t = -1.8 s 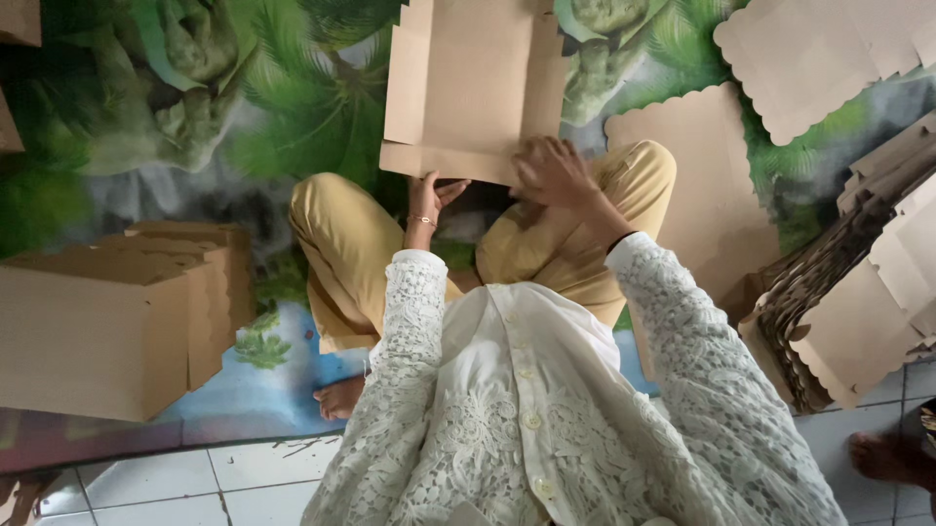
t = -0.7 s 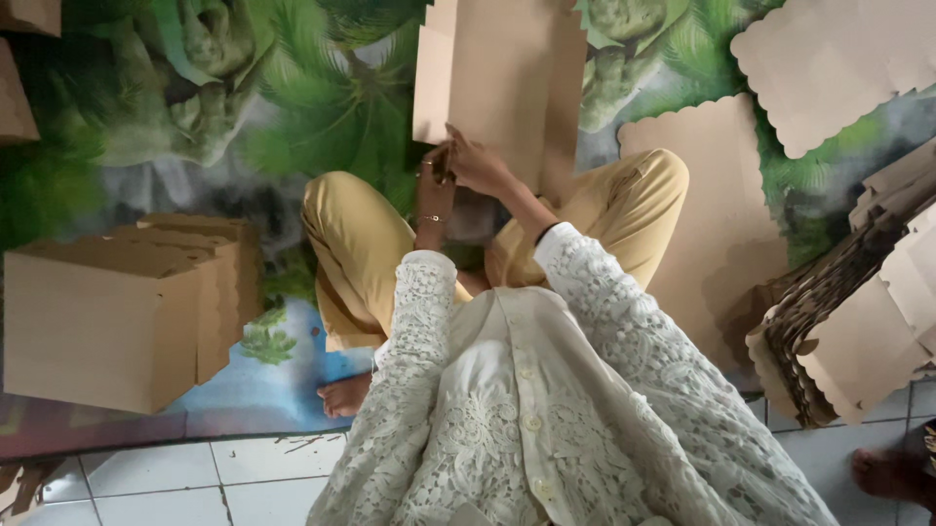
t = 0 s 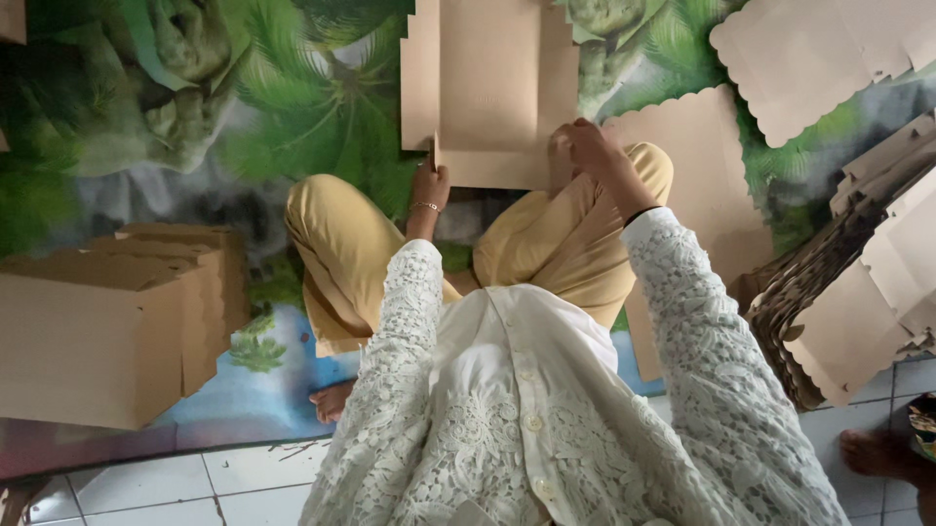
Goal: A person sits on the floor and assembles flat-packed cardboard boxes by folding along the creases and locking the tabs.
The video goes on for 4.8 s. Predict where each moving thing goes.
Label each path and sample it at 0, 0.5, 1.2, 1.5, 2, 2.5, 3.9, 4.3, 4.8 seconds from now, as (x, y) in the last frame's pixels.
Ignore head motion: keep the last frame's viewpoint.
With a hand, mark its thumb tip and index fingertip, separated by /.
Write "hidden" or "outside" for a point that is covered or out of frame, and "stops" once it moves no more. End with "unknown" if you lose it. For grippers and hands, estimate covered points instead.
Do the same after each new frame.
left hand: (444, 166)/(442, 166) (445, 155)/(436, 144) (429, 153)/(402, 128) (431, 154)/(409, 132) (428, 154)/(403, 128) (415, 126)/(416, 121) (452, 173)/(452, 170) (453, 176)/(456, 174) (448, 167)/(454, 170)
right hand: (569, 142)/(557, 131) (547, 142)/(544, 127) (555, 167)/(537, 128) (556, 175)/(550, 137) (512, 176)/(509, 158) (507, 172)/(501, 145) (477, 156)/(488, 139) (477, 159)/(481, 152) (472, 184)/(484, 185)

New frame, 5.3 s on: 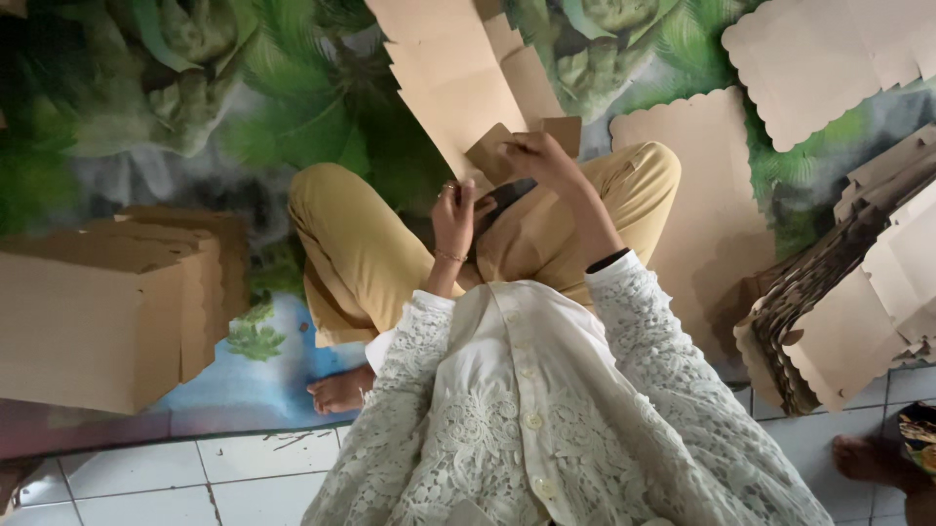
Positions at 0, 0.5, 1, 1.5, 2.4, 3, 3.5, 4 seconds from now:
left hand: (470, 182)/(467, 195) (477, 166)/(460, 130) (502, 165)/(489, 158) (500, 167)/(489, 160) (492, 178)/(487, 172) (488, 182)/(487, 169) (485, 180)/(482, 171) (485, 184)/(483, 176)
right hand: (507, 148)/(519, 163) (500, 165)/(495, 170) (517, 165)/(513, 160) (516, 166)/(514, 157) (514, 175)/(508, 168) (506, 171)/(501, 163) (502, 175)/(498, 172) (501, 174)/(493, 170)

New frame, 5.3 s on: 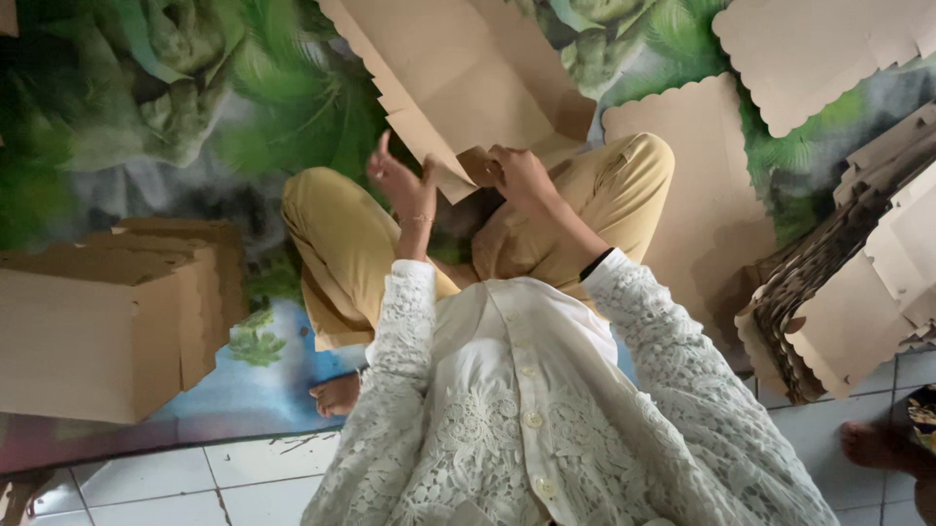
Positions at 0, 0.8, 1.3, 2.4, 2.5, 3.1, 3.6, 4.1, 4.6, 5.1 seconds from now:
left hand: (431, 147)/(383, 129) (457, 160)/(435, 159) (461, 160)/(436, 155) (465, 163)/(441, 155) (465, 165)/(442, 155) (453, 169)/(450, 180) (459, 170)/(457, 180) stops
right hand: (495, 170)/(490, 160) (471, 157)/(467, 162) (474, 153)/(482, 165) (471, 156)/(467, 156) (472, 157)/(468, 156) (469, 150)/(469, 152) (468, 145)/(481, 159) (468, 159)/(468, 159) (470, 155)/(472, 156) (468, 161)/(477, 166)

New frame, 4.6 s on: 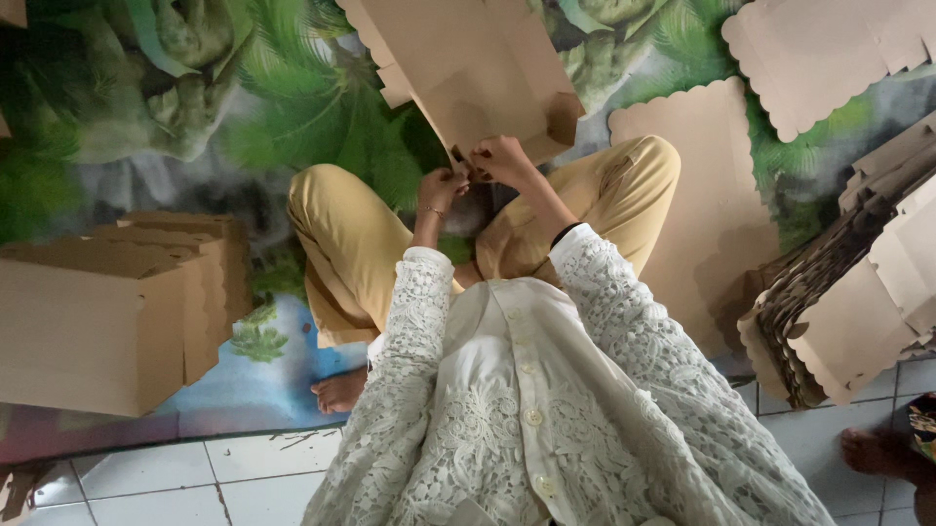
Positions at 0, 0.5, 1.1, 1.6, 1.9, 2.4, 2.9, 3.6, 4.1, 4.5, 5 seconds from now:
brown cardboard box blank: (467, 67) (465, 68) (465, 70) (466, 73) (466, 72) (465, 73) (463, 77) (454, 87) stops
left hand: (468, 176)/(465, 177) (465, 175)/(465, 175) (464, 169)/(459, 170) (460, 168)/(454, 170) (462, 169)/(454, 171) (461, 168)/(460, 174) (463, 178)/(450, 183) (449, 192)/(441, 195) (416, 175)/(409, 168) (407, 166)/(403, 171) (474, 166)/(464, 169)
right hand: (474, 156)/(476, 157) (472, 161)/(482, 166) (477, 159)/(480, 163) (473, 160)/(470, 160) (473, 156)/(468, 148) (473, 160)/(472, 163) (478, 175)/(459, 167) (554, 120)/(554, 100) (534, 159)/(536, 145) (521, 150)/(524, 146) (527, 163)/(530, 169)

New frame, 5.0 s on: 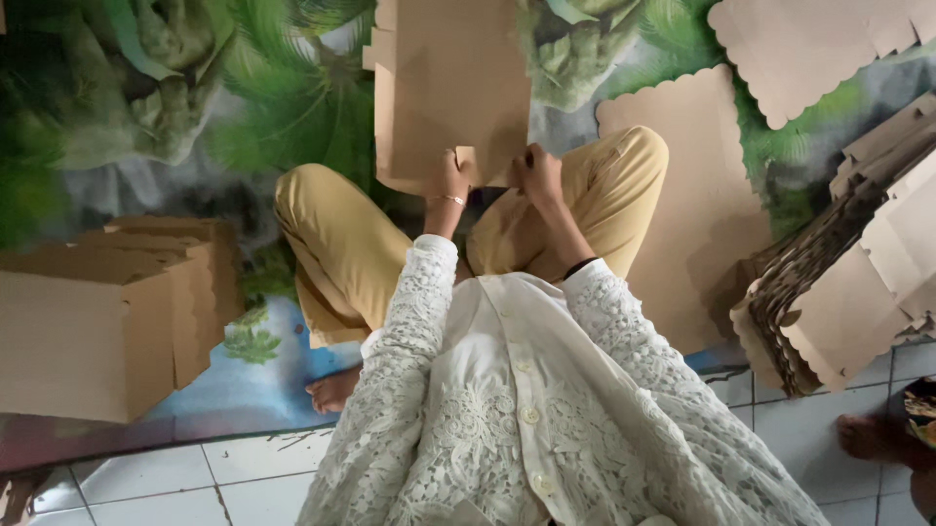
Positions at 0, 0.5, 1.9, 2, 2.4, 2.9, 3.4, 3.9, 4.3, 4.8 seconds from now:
left hand: (466, 161)/(457, 164) (468, 149)/(457, 160) (456, 114)/(448, 122) (459, 105)/(449, 118) (458, 109)/(449, 125) (461, 114)/(447, 128) (465, 112)/(452, 129) (459, 119)/(430, 135) (463, 119)/(453, 135) (480, 161)/(473, 161)
right hand: (519, 156)/(522, 162) (492, 152)/(482, 133) (464, 130)/(502, 122) (474, 125)/(499, 122) (469, 129)/(468, 122) (473, 135)/(480, 133) (477, 131)/(481, 129) (469, 138)/(471, 130) (473, 137)/(475, 127) (519, 153)/(524, 164)

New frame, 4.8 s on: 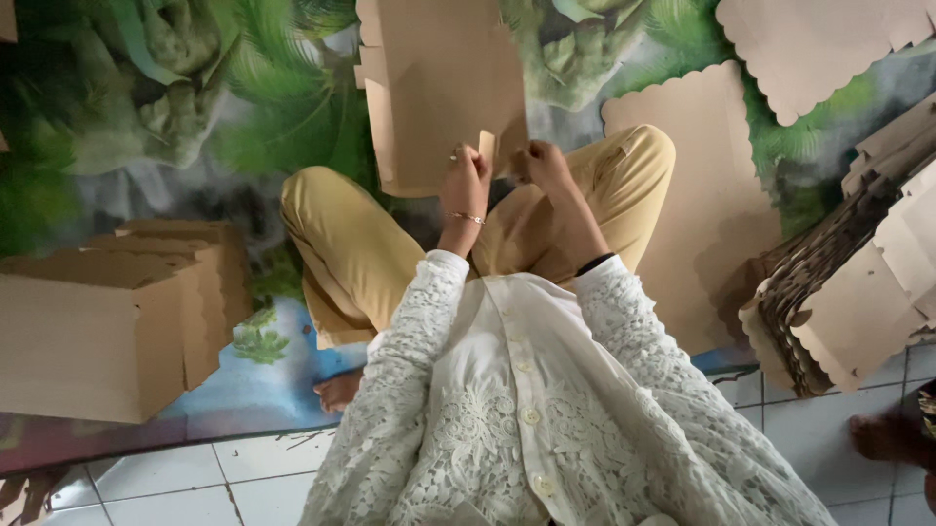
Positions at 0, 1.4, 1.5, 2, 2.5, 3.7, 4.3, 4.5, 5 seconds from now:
right hand: (522, 151)/(527, 162) (498, 162)/(495, 167) (499, 162)/(496, 166) (494, 164)/(494, 168) (499, 167)/(499, 170) (497, 159)/(496, 166) stops

